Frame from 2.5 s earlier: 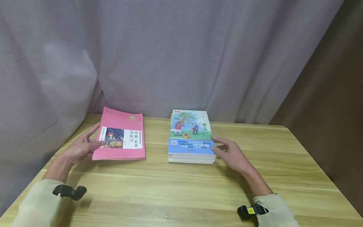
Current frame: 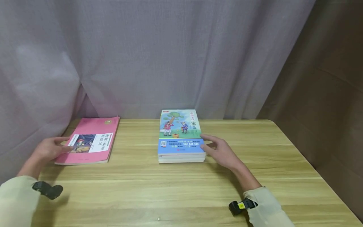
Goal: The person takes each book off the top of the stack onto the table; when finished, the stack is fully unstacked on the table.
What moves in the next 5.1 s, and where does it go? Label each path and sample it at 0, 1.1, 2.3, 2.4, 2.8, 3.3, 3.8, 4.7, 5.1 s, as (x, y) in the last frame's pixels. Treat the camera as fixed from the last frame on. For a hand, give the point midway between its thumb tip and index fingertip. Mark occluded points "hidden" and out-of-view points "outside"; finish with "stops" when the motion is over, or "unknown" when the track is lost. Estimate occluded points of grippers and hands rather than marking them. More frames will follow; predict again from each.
pale green and blue book with tree illustration: (180, 131) (180, 131) (180, 131) (180, 131) (177, 132) (173, 134) (173, 135) (167, 131) hidden
left hand: (77, 143) (148, 128) (174, 131) (173, 131) (168, 133) (162, 133) (162, 133) (155, 129) unknown

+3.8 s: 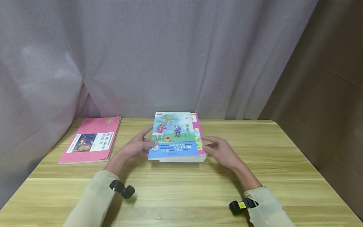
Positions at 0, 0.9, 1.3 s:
left hand: (162, 133) (155, 129) unknown

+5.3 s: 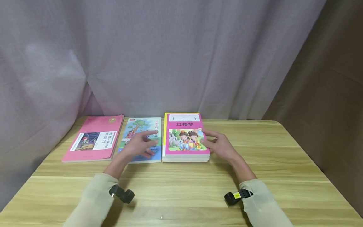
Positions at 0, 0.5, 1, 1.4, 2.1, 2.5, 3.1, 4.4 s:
magenta Dream of the Red Chamber book: (186, 132) (190, 135) (194, 139) (197, 139) (214, 128) (228, 127) (226, 136) (221, 135)
left hand: (164, 136) (173, 137) stops
right hand: (207, 135) (212, 136) (213, 137) (216, 135) (234, 124) (247, 123) (244, 130) (242, 128)

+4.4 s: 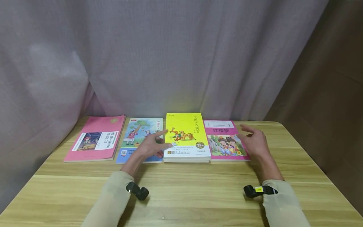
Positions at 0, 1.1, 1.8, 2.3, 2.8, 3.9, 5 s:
yellow book with tiger illustration: (187, 134) (187, 134) (188, 135) (192, 138) (193, 139) (202, 137) (245, 128)
right hand: (244, 128) (212, 139) (209, 141) (212, 144) (213, 141) (223, 135) (267, 127)

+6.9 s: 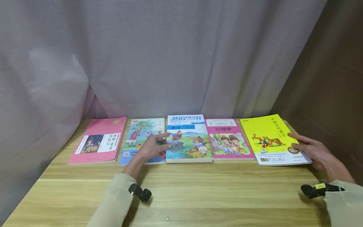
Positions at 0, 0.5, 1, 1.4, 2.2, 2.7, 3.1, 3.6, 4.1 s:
white and blue JINGDIAN poetry book: (188, 136) (188, 136) (188, 136) (188, 136) (182, 139) (179, 141) (181, 142) (179, 142) (176, 143)

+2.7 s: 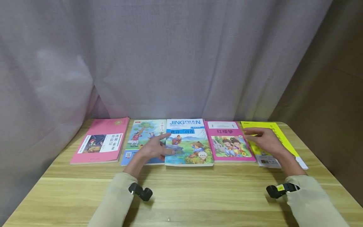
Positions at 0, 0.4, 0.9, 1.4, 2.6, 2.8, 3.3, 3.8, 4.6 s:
white and blue JINGDIAN poetry book: (188, 141) (188, 141) (186, 142) (184, 143) (184, 143) (184, 143) (183, 143) (182, 142) (176, 134)
left hand: (180, 142) (179, 142) (177, 140) (175, 140) (175, 140) (175, 139) (172, 138) (171, 136) (165, 124)
right hand: (249, 133) (244, 135) (231, 135) (222, 137) (211, 140) stops

